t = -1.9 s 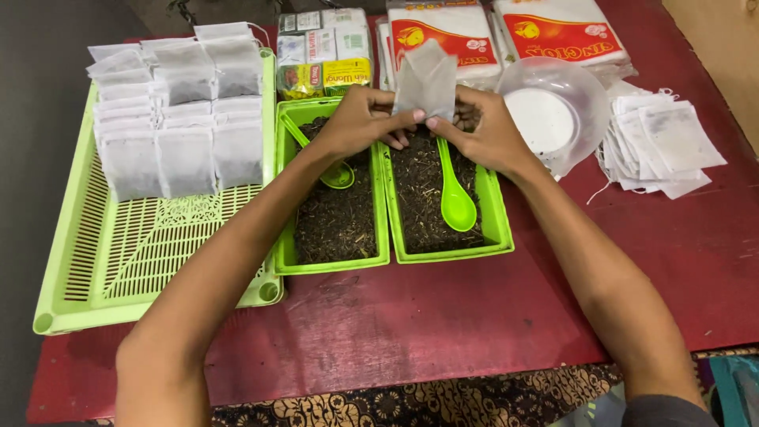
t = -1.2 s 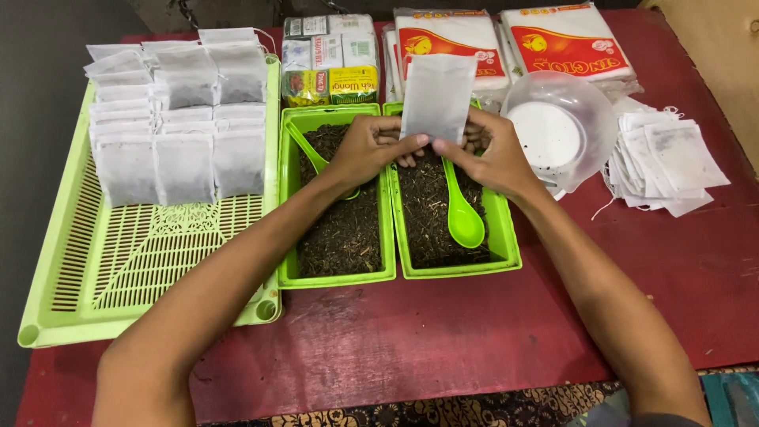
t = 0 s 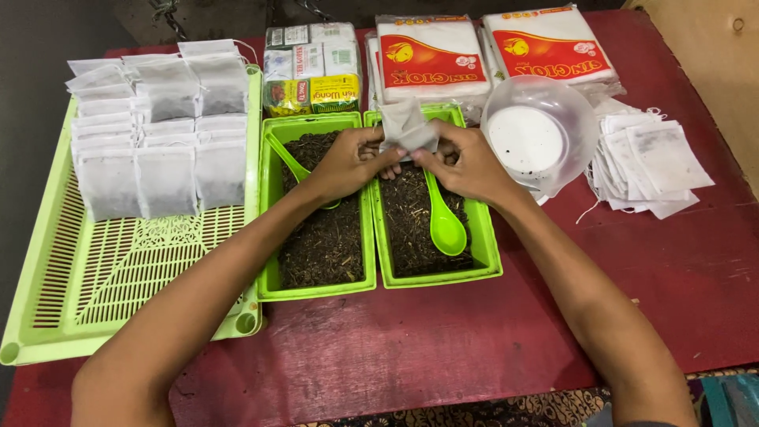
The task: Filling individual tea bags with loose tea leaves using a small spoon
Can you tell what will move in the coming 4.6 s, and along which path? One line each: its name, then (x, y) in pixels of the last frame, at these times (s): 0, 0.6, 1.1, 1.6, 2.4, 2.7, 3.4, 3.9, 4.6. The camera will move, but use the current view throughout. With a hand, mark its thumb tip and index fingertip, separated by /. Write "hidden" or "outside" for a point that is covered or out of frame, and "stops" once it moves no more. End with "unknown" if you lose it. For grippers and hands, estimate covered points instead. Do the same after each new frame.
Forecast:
white drawstring tea bag: (408, 128) (410, 119) (416, 125) (406, 123) (405, 133) (396, 149) (411, 142) (410, 145) (411, 132)
left hand: (402, 152)/(408, 149) (399, 143)/(407, 146) (401, 154)/(401, 132) (398, 138)/(399, 127) (397, 150)/(398, 136) (397, 158)/(395, 141) (402, 160)/(403, 135) (403, 169)/(403, 139) (398, 164)/(399, 149)
right hand: (414, 155)/(414, 146) (408, 156)/(410, 142) (420, 143)/(416, 135) (411, 153)/(416, 133) (412, 158)/(408, 136) (416, 162)/(406, 140) (426, 158)/(408, 141) (411, 164)/(402, 147) (416, 159)/(407, 132)

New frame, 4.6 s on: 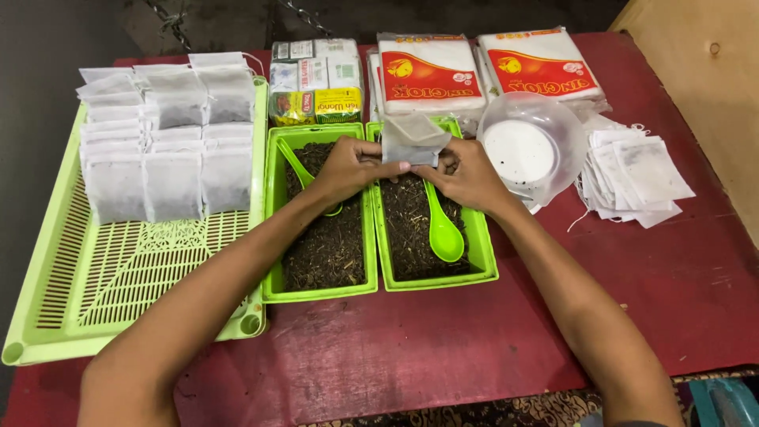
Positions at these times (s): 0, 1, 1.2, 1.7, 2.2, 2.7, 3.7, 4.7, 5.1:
white drawstring tea bag: (413, 142) (411, 138) (415, 138) (418, 141) (414, 139) (416, 139) (416, 140) (416, 132) (419, 128)
left hand: (400, 172)/(400, 158) (404, 154)/(405, 142) (405, 155)/(405, 143) (404, 160)/(401, 145) (402, 151)/(404, 146) (407, 168)/(402, 141) (399, 148)/(401, 139) (394, 149)/(395, 144) (399, 155)/(401, 143)
right hand: (417, 168)/(409, 142) (414, 154)/(421, 158) (412, 157)/(420, 163) (414, 169)/(417, 162) (412, 156)/(415, 153) (418, 152)/(409, 150) (413, 156)/(413, 140) (416, 157)/(412, 145) (416, 156)/(408, 147)

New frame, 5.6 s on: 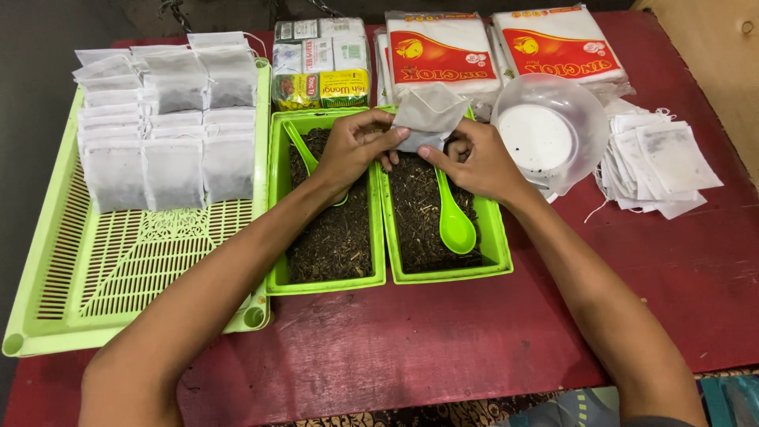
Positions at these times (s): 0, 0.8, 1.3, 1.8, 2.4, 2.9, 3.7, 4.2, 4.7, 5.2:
white drawstring tea bag: (427, 117) (421, 117) (420, 121) (443, 121) (431, 142) (420, 151) (425, 144) (405, 123) (394, 114) (395, 118)
green plastic spoon: (452, 215) (452, 215) (452, 215) (452, 215) (452, 215) (452, 215) (452, 215) (452, 213) (476, 139) (479, 117)
left hand: (405, 134)/(406, 126) (409, 127)/(411, 125) (414, 148)/(409, 132) (426, 145)/(389, 131) (418, 146)/(414, 134) (409, 134)/(416, 125) (402, 125)/(406, 115) (394, 117)/(393, 105) (383, 106)/(386, 99) (383, 105)/(386, 102)
right hand: (427, 153)/(424, 134) (430, 141)/(419, 135) (430, 140)/(418, 134) (447, 132)/(455, 133) (426, 151)/(453, 147) (443, 138)/(447, 135) (449, 132)/(457, 120) (443, 202)/(456, 189) (481, 128)/(479, 126) (482, 107)/(489, 109)

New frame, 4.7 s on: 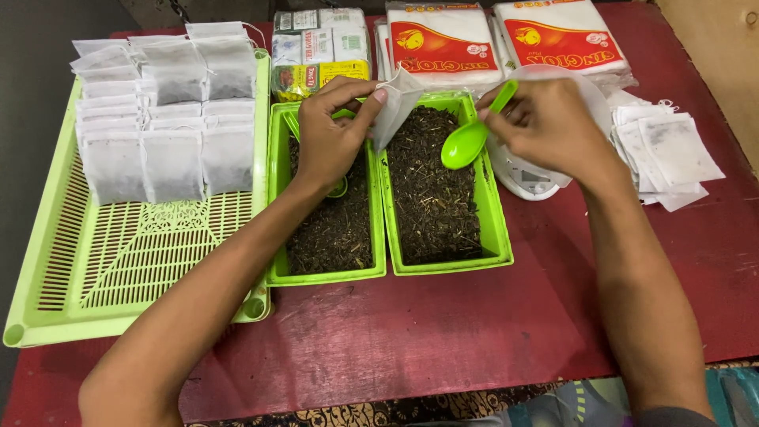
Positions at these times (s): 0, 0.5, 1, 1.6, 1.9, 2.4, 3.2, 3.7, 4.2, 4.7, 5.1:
white drawstring tea bag: (395, 104) (395, 109) (399, 114) (400, 114) (401, 114) (401, 115) (403, 117) (408, 120) (414, 126) (416, 136) (393, 101)
green plastic spoon: (477, 130) (481, 107) (475, 110) (469, 111) (465, 110) (472, 108) (473, 111) (479, 106) (504, 69) (472, 82) (473, 78)
left hand: (383, 96)/(386, 89) (383, 95)/(387, 92) (387, 101)/(389, 99) (390, 103)/(393, 99) (390, 104)/(394, 100) (390, 103)/(392, 98) (390, 103)/(393, 102) (396, 108)/(396, 99) (406, 115)/(403, 107) (407, 117)/(406, 103) (381, 91)/(380, 77)
right hand: (482, 119)/(480, 117) (483, 98)/(490, 100) (477, 103)/(489, 109) (472, 106)/(481, 107) (468, 111)/(477, 106) (476, 104)/(486, 103) (476, 104)/(482, 103) (485, 99)/(486, 100) (515, 59)/(518, 59) (474, 97)/(487, 76) (476, 89)/(483, 74)

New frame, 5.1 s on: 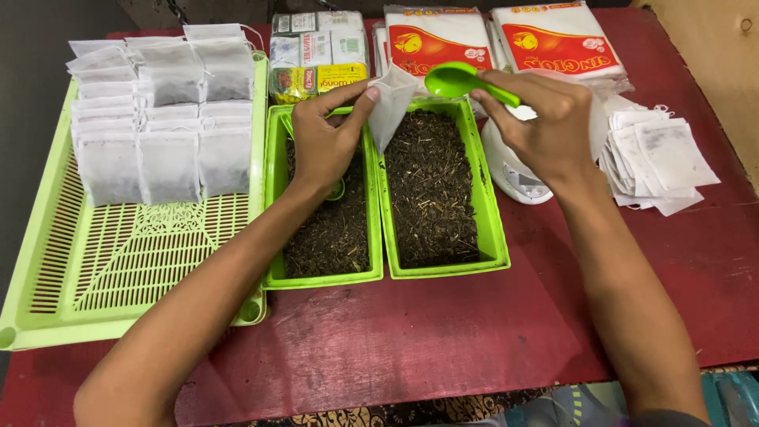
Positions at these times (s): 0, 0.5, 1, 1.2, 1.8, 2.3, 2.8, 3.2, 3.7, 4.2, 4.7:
white drawstring tea bag: (390, 104) (368, 91) (368, 94) (368, 94) (372, 100) (375, 105) (378, 108) (380, 108) (381, 111) (381, 114) (369, 101)
green plastic spoon: (470, 82) (429, 110) (420, 120) (417, 125) (428, 130) (462, 148) (455, 220) (447, 196) (446, 140) (450, 217) (426, 166)
left hand: (378, 94)/(377, 80) (354, 81)/(352, 62) (352, 79)/(353, 66) (353, 82)/(354, 67) (358, 82)/(362, 74) (362, 85)/(366, 79) (366, 88)/(369, 81) (368, 89)/(371, 82) (370, 90)/(374, 86) (370, 90)/(373, 86) (352, 79)/(353, 72)
right hand: (473, 93)/(480, 78) (434, 133)/(440, 114) (423, 140)/(427, 120) (421, 148)/(421, 125) (432, 151)/(422, 119) (477, 161)/(454, 134) (471, 226)/(455, 219) (460, 200)/(448, 193) (456, 152)/(450, 132) (467, 219)/(453, 215) (437, 181)/(437, 171)

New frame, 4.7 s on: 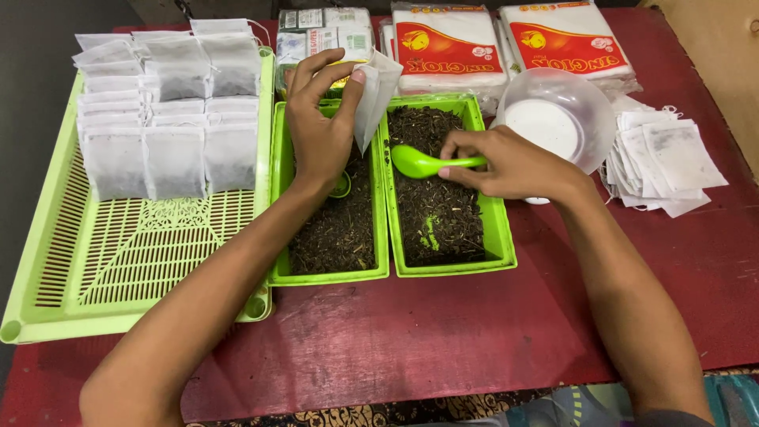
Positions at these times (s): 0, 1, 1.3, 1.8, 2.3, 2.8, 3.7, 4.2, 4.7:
white drawstring tea bag: (376, 97) (378, 101) (378, 100) (378, 102) (378, 100) (393, 109) (407, 114) stops
green plastic spoon: (432, 164) (430, 189) (430, 189) (424, 150) (425, 137) (448, 160) (484, 179) (479, 168) (467, 166)
left hand: (359, 75)/(360, 67) (364, 80)/(363, 74) (364, 81)/(362, 74) (364, 79)/(364, 75) (364, 81)/(363, 74) (381, 93)/(381, 84) (396, 104)/(393, 82) (397, 108)/(397, 90) (397, 109)/(396, 90)
right hand: (442, 178)/(442, 169) (434, 193)/(442, 196) (435, 192)/(444, 195) (432, 156)/(433, 159) (431, 147)/(429, 145) (453, 170)/(457, 165) (507, 184)/(500, 175) (498, 175)/(494, 174) (485, 176)/(473, 171)

